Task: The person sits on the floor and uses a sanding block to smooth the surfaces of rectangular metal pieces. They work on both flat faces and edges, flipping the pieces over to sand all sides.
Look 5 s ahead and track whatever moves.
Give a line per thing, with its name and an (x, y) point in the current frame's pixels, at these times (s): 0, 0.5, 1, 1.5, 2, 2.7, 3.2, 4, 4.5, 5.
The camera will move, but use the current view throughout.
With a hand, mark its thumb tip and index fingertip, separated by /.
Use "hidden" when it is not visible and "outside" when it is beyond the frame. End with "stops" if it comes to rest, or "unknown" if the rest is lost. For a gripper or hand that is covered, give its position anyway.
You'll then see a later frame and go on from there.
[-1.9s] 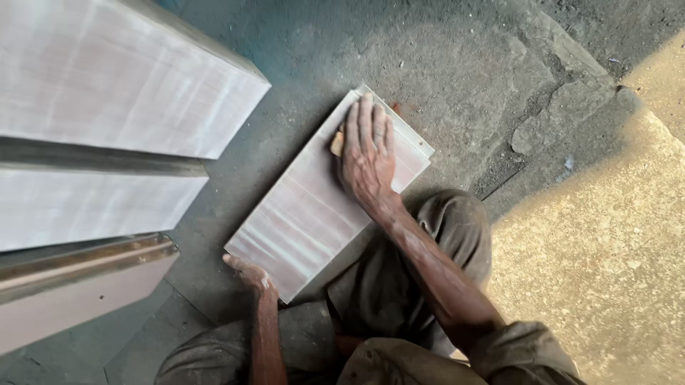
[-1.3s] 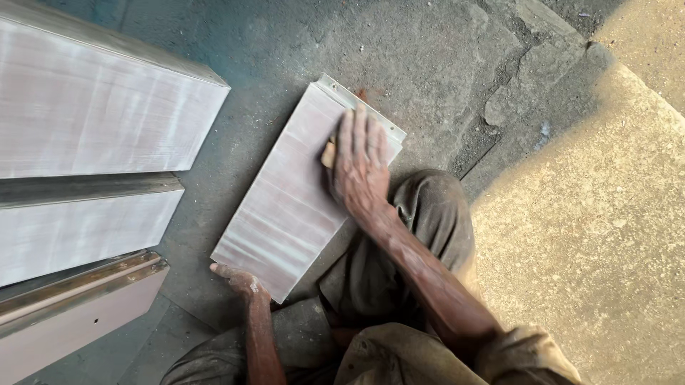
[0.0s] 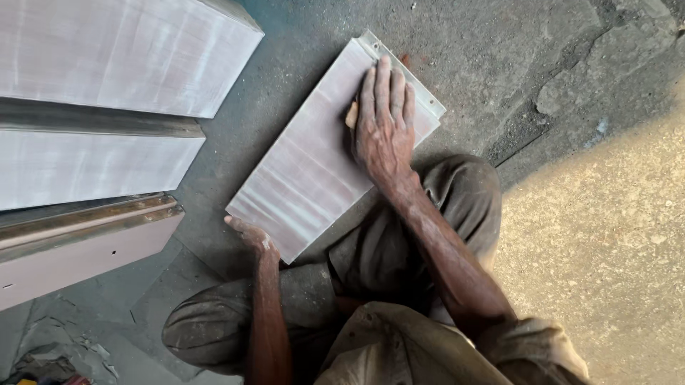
rectangular metal panel with pink-white streaks: (330, 152) (331, 153) (327, 155) (320, 155) (321, 159) (336, 123) (336, 94) (323, 98) (329, 96) (329, 88)
folded sandpaper pad: (356, 114) (358, 105) (346, 80) (370, 58) (347, 19) (540, 107) (438, 169) (318, 42) (326, 38) outside
left hand: (232, 231)/(246, 234) (231, 216)/(248, 219) (229, 220)/(242, 219) (223, 215)/(234, 217) (220, 213)/(235, 212) (234, 203)/(255, 184) (268, 184)/(287, 163) (300, 171)/(303, 168) (304, 178)/(308, 170) (302, 178)/(306, 168)
right hand: (360, 102)/(374, 69) (350, 90)/(361, 52) (346, 90)/(376, 50) (375, 78)/(375, 73) (362, 35)/(361, 32) (559, 118)/(564, 64) (442, 181)/(435, 147) (293, 81)/outside (297, 64)/outside (294, 19)/outside

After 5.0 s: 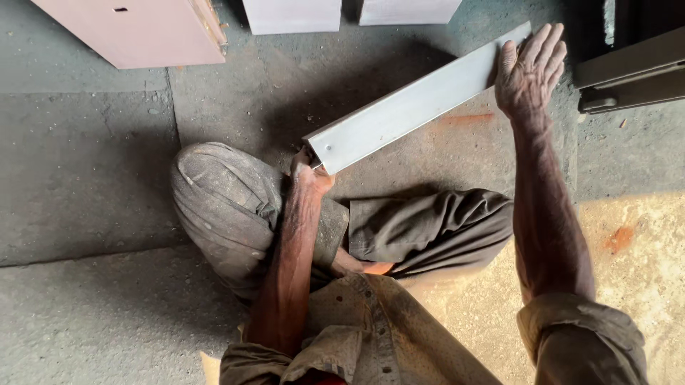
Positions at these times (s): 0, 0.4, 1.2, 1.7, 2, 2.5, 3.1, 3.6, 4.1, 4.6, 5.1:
rectangular metal panel with pink-white streaks: (423, 99) (417, 102) (436, 90) (412, 105) (420, 97) (443, 91) (447, 89) (449, 90) (422, 106) (413, 106) (430, 93)
folded sandpaper pad: (514, 62) (446, 83) (364, 113) (445, 83) (355, 119) (360, 118) (366, 116) (372, 114) (460, 79) (479, 73) (356, 150)
left hand: (306, 143)/(317, 138) (305, 148)/(317, 145) (316, 137)/(330, 134) (303, 148)/(314, 145) (307, 138)/(319, 137) (326, 126)/(340, 127) (327, 126)/(343, 125) (320, 132)/(334, 131) (313, 146)/(324, 142) (306, 150)/(317, 146) (313, 136)/(321, 133)
right hand: (480, 47)/(528, 20) (413, 116)/(442, 77) (339, 158)/(347, 113) (429, 78)/(459, 42) (336, 151)/(346, 104) (350, 156)/(343, 117) (382, 135)/(353, 107) (355, 147)/(352, 110) (448, 76)/(467, 50) (440, 96)/(473, 54) (362, 180)/(347, 155)

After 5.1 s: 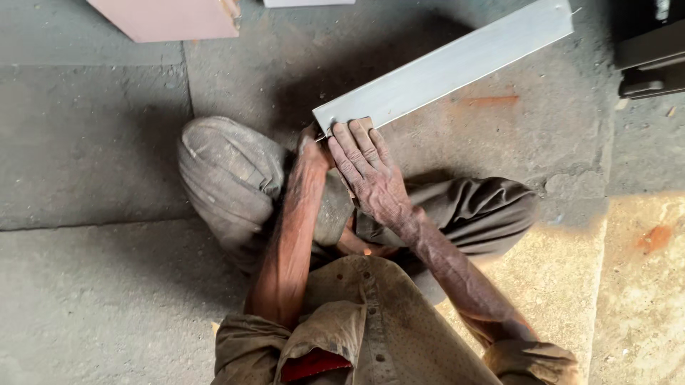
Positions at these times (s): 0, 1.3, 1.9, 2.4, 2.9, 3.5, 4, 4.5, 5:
rectangular metal panel with pink-white streaks: (444, 70) (435, 77) (425, 84) (423, 78) (420, 74) (454, 64) (464, 63) (434, 97) (382, 90)
folded sandpaper pad: (361, 128) (439, 64) (484, 42) (535, 48) (454, 74) (460, 50) (411, 71) (593, 62) (478, 152)
left hand: (320, 115)/(328, 111) (323, 118)/(332, 120) (316, 124)/(326, 123) (309, 123)/(321, 123) (315, 112)/(321, 109) (331, 102)/(342, 96) (334, 105)/(349, 97) (315, 94)/(339, 92) (282, 68)/(279, 57)
right hand: (366, 161)/(349, 132) (428, 82)/(457, 32) (459, 50)/(490, 10) (487, 59)/(528, 34) (450, 82)/(484, 42) (398, 76)/(424, 24) (380, 99)/(387, 60) (612, 50)/(589, 56) (471, 171)/(488, 154)

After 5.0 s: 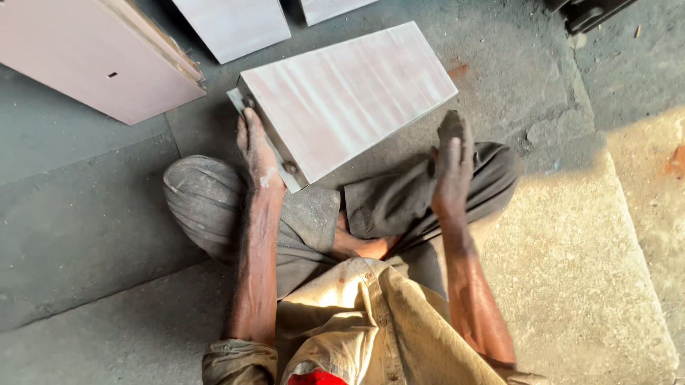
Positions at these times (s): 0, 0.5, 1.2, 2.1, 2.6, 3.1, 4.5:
rectangular metal panel with pink-white streaks: (342, 102) (330, 120) (331, 127) (341, 124) (368, 118) (376, 118) (326, 128)
folded sandpaper pad: (452, 128) (437, 95) (325, 173) (322, 175) (305, 190) (376, 135) (417, 116)
left hand: (246, 109)/(247, 103) (222, 149)/(233, 144) (210, 163)/(230, 149) (219, 157)/(233, 152) (248, 135)/(253, 125) unknown
right hand: (450, 147)/(464, 127) (418, 103)/(441, 95) (332, 181)/(356, 153) (323, 197)/(346, 160) (324, 203)/(323, 180) (358, 171)/(367, 146) (409, 106)/(440, 108)

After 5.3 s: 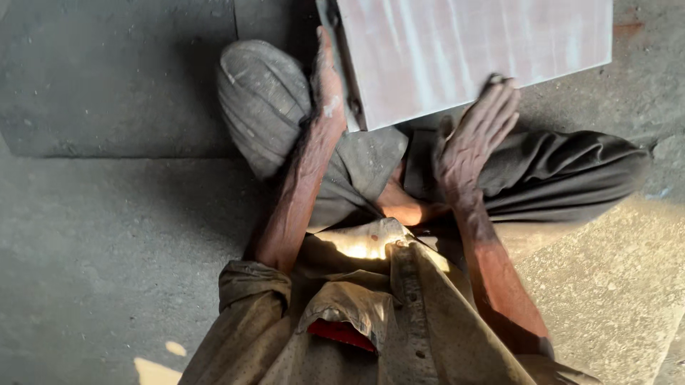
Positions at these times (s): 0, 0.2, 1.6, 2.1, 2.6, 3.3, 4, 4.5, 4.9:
rectangular metal panel with pink-white streaks: (471, 45) (482, 43) (481, 58) (425, 57) (413, 55) (437, 58) (487, 51) (486, 58) (439, 55)
folded sandpaper pad: (496, 86) (384, 113) (448, 88) (561, 67) (510, 81) (363, 123) (502, 79) (380, 117) (594, 50)
left hand: (320, 38)/(327, 31) (327, 24)/(329, 13) (344, 31)/(350, 23) (292, 45)/(305, 37) (279, 49)/(298, 41) (299, 28)/(324, 22) (338, 24)/(346, 18) (333, 33)/(338, 25) (306, 41)/(310, 34)
right hand: (417, 122)/(459, 96) (396, 129)/(424, 104) (408, 134)/(455, 98) (563, 61)/(597, 60) (518, 65)/(550, 73) (338, 161)/(365, 118) (431, 115)/(459, 92) (391, 139)/(414, 111) (564, 59)/(614, 43)

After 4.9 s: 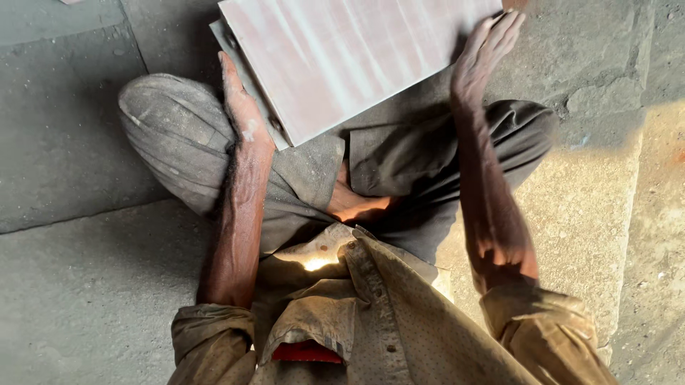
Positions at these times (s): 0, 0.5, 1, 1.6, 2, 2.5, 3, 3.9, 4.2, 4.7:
rectangular metal panel with pink-white streaks: (359, 51) (392, 11) (408, 1) outside (408, 1) (413, 7) outside (561, 67) (577, 64) (589, 43)
folded sandpaper pad: (496, 21) (341, 73) outside hidden hidden hidden (492, 109) (638, 0) (591, 103) (536, 202)
left hand: (222, 61)/(228, 52) (268, 35)/(291, 25) (300, 21)/(333, 5) (319, 12)/outside (321, 26)/(341, 9) (317, 43)/(334, 26) outside (545, 32)/(548, 29) (555, 14)/(556, 17) outside
right hand: (472, 35)/(512, 12) (350, 135)/(333, 93) (285, 50)/outside (307, 106)/(300, 43) (272, 43)/outside (268, 52)/outside (454, 171)/(481, 120) (565, 108)/(650, 3) (557, 161)/(615, 71) (554, 232)/(563, 197)

